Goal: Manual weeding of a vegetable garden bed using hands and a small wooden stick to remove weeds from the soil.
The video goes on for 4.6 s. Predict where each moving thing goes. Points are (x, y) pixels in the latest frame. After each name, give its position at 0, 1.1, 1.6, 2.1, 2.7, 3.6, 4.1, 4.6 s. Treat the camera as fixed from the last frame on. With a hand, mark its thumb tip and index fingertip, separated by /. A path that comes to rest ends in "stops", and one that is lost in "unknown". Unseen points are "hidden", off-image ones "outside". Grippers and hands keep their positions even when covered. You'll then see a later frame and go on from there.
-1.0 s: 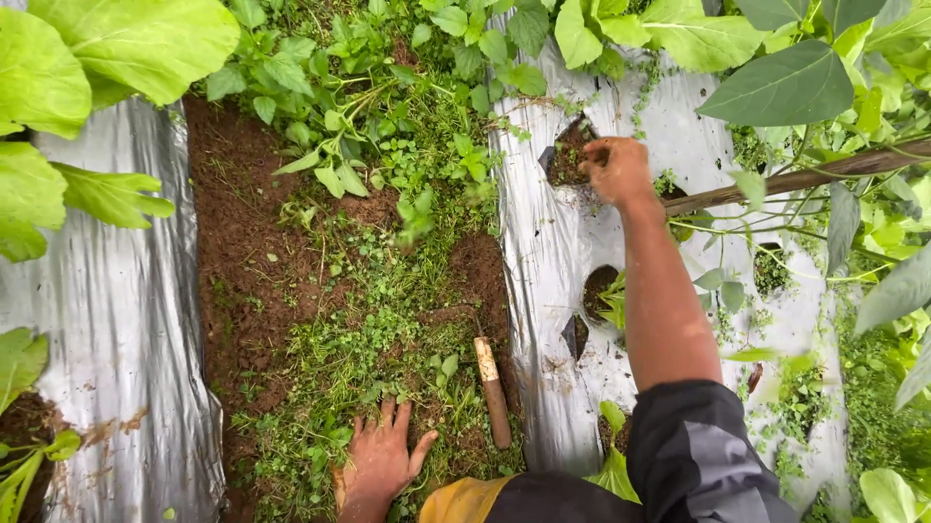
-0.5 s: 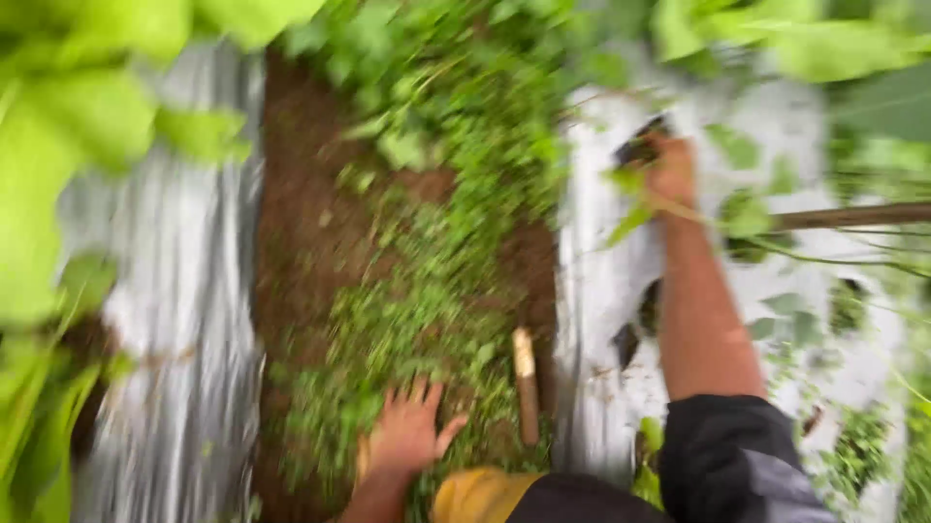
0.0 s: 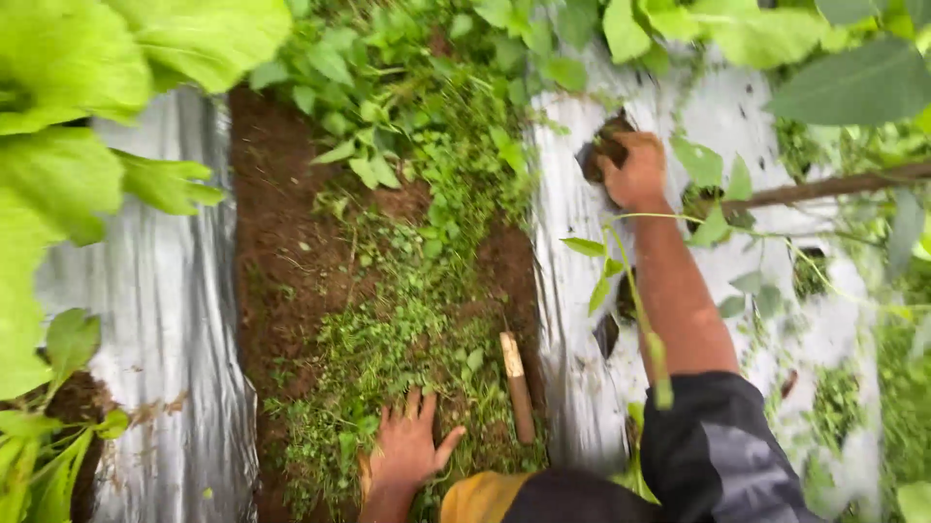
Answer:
right hand: (601, 164)/(613, 140) (543, 221)/(545, 227) (711, 245)/(694, 238) (673, 211)/(696, 184) (729, 184)/(743, 193) (718, 184)/(723, 180) (514, 401)/(517, 394) (489, 387)/(509, 360)

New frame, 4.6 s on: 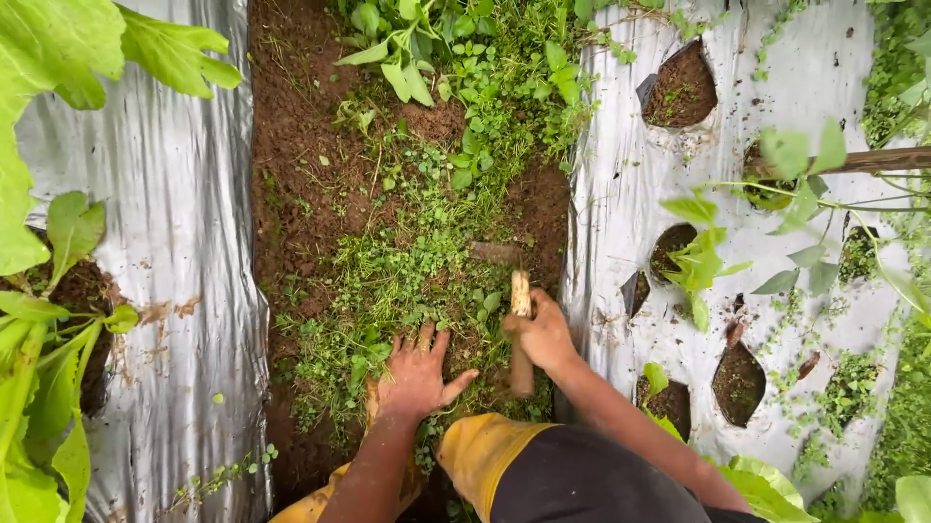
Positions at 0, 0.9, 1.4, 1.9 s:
small weeding tool with wooden handle: (521, 312) (534, 202) (539, 215) (534, 215)
right hand: (502, 321)/(525, 297) (515, 213)/(531, 200) (520, 228)/(531, 220) (515, 226)/(524, 212)

